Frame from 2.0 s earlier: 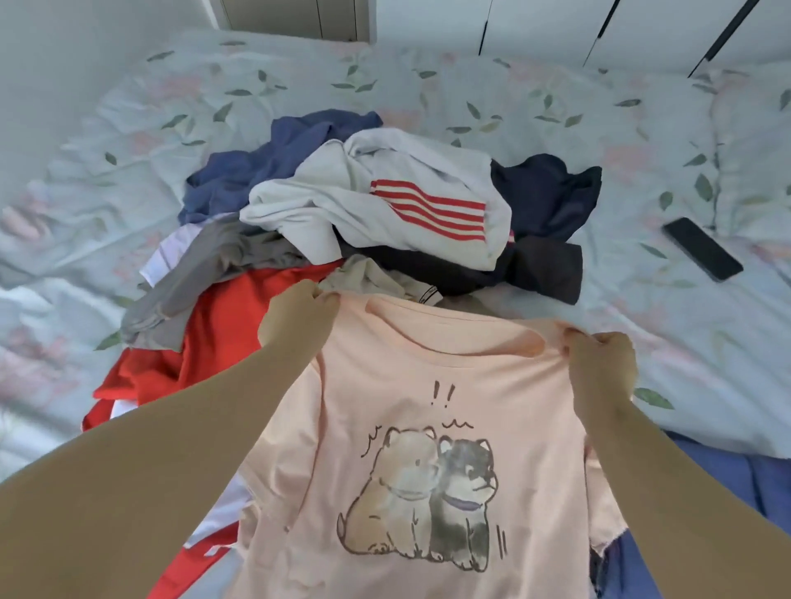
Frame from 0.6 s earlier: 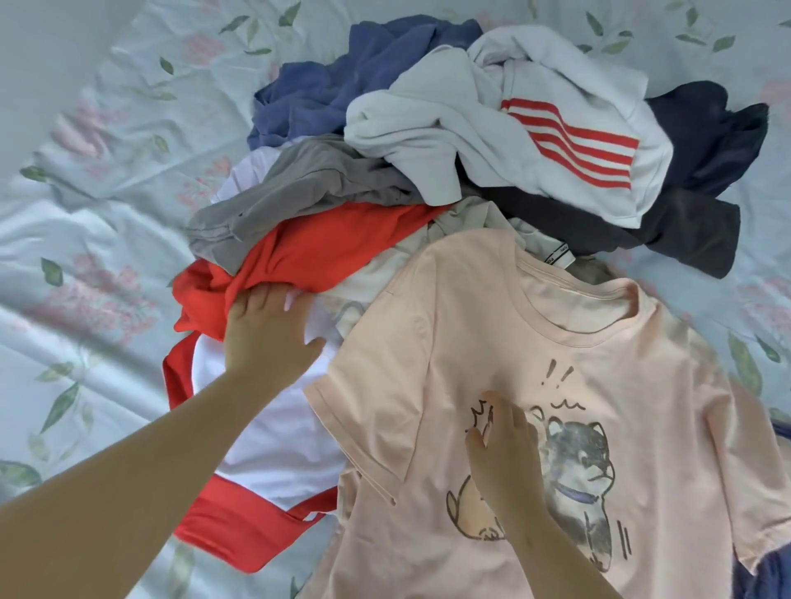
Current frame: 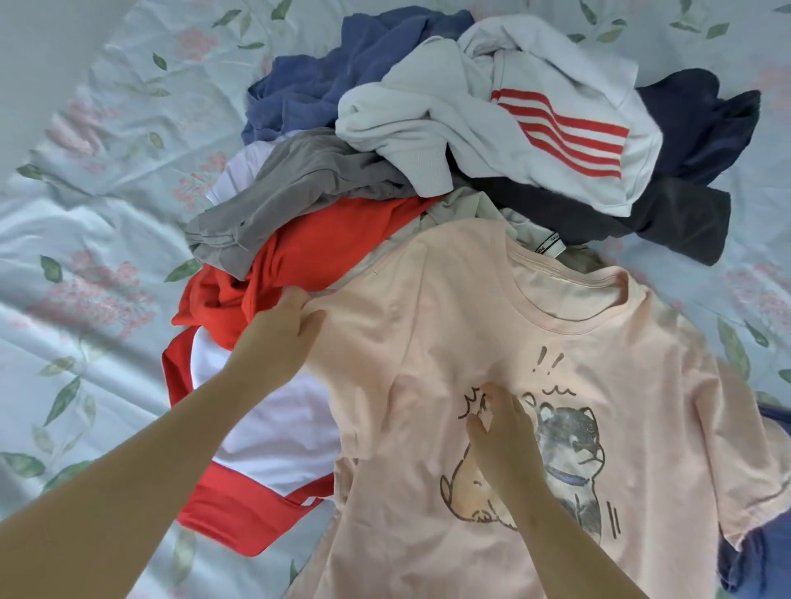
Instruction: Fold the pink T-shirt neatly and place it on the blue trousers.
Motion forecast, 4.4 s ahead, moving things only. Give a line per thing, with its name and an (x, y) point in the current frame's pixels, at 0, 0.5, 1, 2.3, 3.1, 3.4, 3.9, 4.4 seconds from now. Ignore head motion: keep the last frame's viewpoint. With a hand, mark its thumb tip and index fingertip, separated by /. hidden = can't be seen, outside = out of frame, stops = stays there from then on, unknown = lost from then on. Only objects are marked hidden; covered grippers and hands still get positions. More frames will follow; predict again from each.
pink T-shirt with dog print: (525, 432) (523, 440) (532, 437) (529, 453) (542, 448) (547, 450) (535, 446) (557, 450)
left hand: (319, 306)/(308, 306) (288, 318)/(268, 327) (409, 302)/(413, 313) (480, 408)/(471, 355) (569, 440)/(574, 386) (565, 442)/(573, 388) (595, 401)/(588, 377) (624, 347)/(622, 346)
right hand: (473, 414)/(477, 384) (482, 418)/(479, 395) (498, 423)/(493, 406) (728, 467)/(759, 460) outside outside (684, 488)/(706, 461) (760, 499)/(751, 486)

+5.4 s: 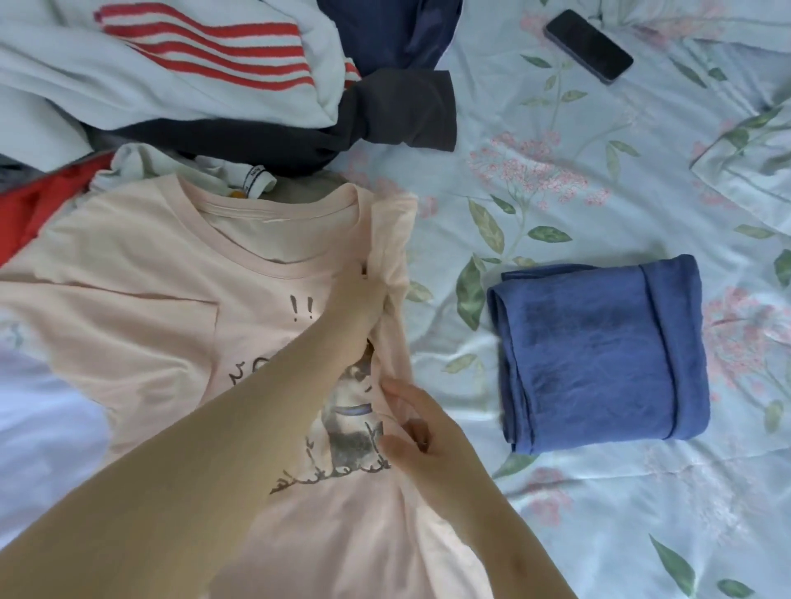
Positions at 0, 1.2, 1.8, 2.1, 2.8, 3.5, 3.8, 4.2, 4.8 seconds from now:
pink T-shirt with dog print: (266, 401) (201, 476) (176, 489) (168, 489) (150, 542) outside (183, 587) (172, 593) (180, 569)
left hand: (376, 288)/(382, 269) (125, 404)/(89, 384) (85, 589)/(96, 569) outside/(134, 589) outside outside outside outside outside
right hand: (380, 437)/(377, 383) (280, 551)/(294, 530) outside outside outside outside outside outside outside

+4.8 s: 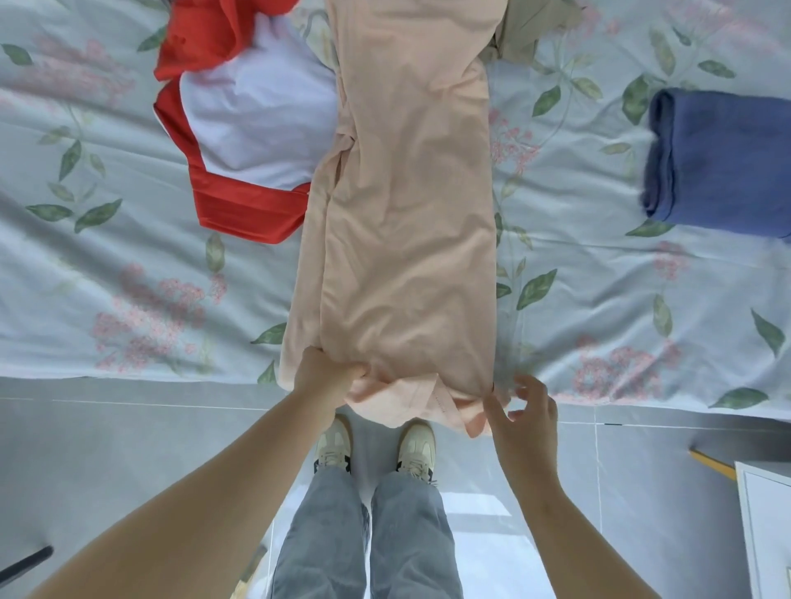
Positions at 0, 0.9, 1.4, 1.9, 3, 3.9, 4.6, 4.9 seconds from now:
pink T-shirt with dog print: (408, 198) (407, 203) (404, 212) (409, 226) (402, 243) stops
left hand: (369, 365)/(344, 360) (346, 384)/(343, 365) (350, 377)/(335, 356) (321, 366)/(320, 355) (327, 448)/(323, 419) (344, 379)/(346, 393) (341, 375)/(339, 375) (330, 383)/(330, 394)
right hand: (485, 395)/(503, 375) (452, 411)/(458, 414) (451, 410)/(439, 406) (460, 417)/(450, 433) (464, 482)/(453, 491) (442, 462)/(466, 443) (432, 451)/(444, 444) (502, 458)/(498, 449)

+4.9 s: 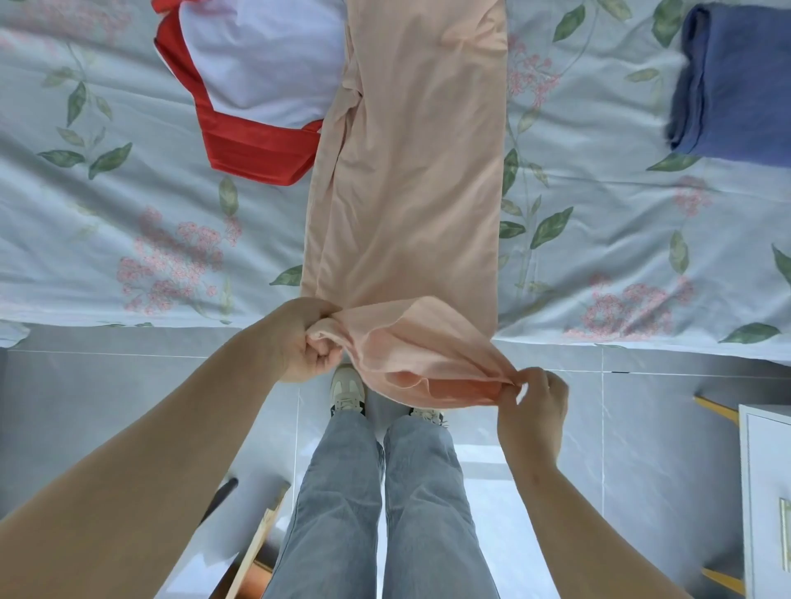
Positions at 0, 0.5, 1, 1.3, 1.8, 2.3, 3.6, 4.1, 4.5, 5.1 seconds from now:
pink T-shirt with dog print: (418, 173) (410, 182) (418, 143) (419, 130) (413, 124) (413, 106) (418, 0) outside (410, 80) (408, 151)
left hand: (347, 316)/(348, 325) (309, 382)/(313, 375) (331, 250)/(325, 248) (357, 156)/(340, 143) (357, 85)/(339, 90) outside outside outside (323, 47)/(342, 77) (339, 208)/(322, 191)
right hand: (512, 389)/(508, 381) (487, 450)/(466, 439) (480, 280)/(486, 255) (476, 220)/(487, 198) (480, 132)/(493, 132) outside outside outside (532, 59)/(519, 66) (460, 228)/(472, 230)

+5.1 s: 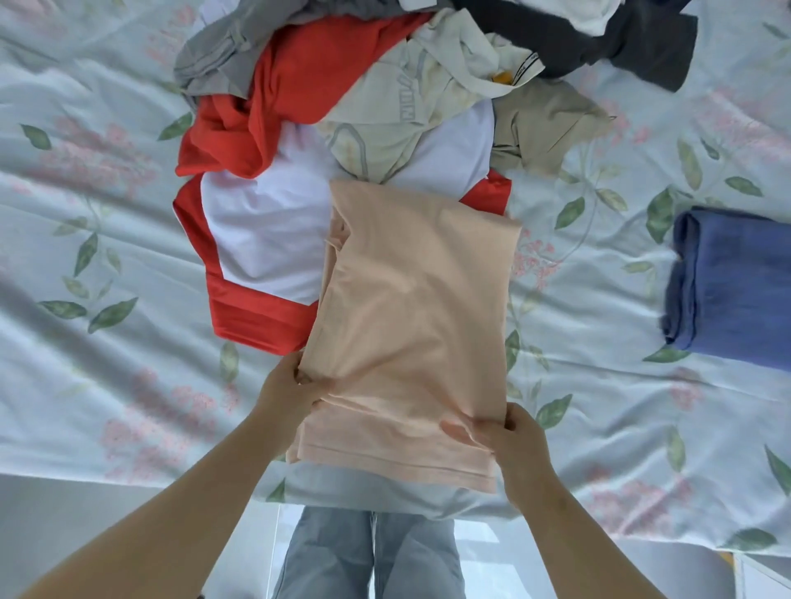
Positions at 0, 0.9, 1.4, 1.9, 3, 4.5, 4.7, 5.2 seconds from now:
pink T-shirt with dog print: (414, 333) (413, 332) (421, 304) (413, 352) (406, 385) outside outside (764, 295)
left hand: (341, 389)/(325, 360) (364, 264)/(328, 263) (356, 197)/(348, 186) (334, 349)/(356, 306) (367, 366)/(343, 328) (771, 259)/(728, 254) (735, 271)/(689, 238) (722, 324)/(709, 281)
right hand: (462, 428)/(474, 422) (486, 285)/(494, 296) (517, 200)/(519, 201) (539, 355)/(535, 339) (443, 366)/(485, 335) outside outside (781, 320)/(775, 302)

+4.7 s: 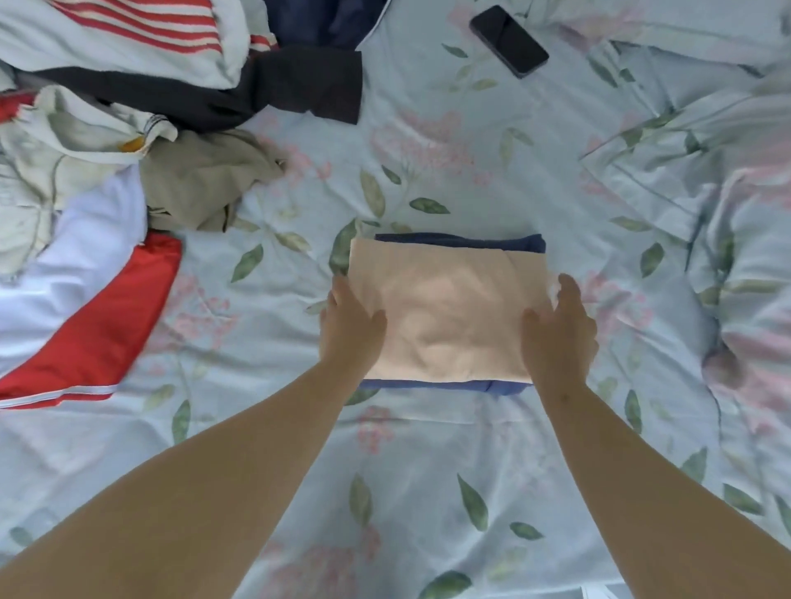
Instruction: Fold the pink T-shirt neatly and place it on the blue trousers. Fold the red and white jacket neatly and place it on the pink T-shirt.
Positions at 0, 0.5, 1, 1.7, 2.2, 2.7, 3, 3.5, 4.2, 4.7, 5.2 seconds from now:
red and white jacket: (74, 296) (74, 296) (74, 296) (51, 317) outside outside hidden hidden outside outside outside
left hand: (378, 303)/(343, 274) (396, 355)/(391, 309) (104, 416)/(115, 364) outside outside unknown
right hand: (532, 307)/(557, 274) (439, 343)/(465, 318) (198, 361)/(223, 324) (11, 418)/(44, 363) outside unknown

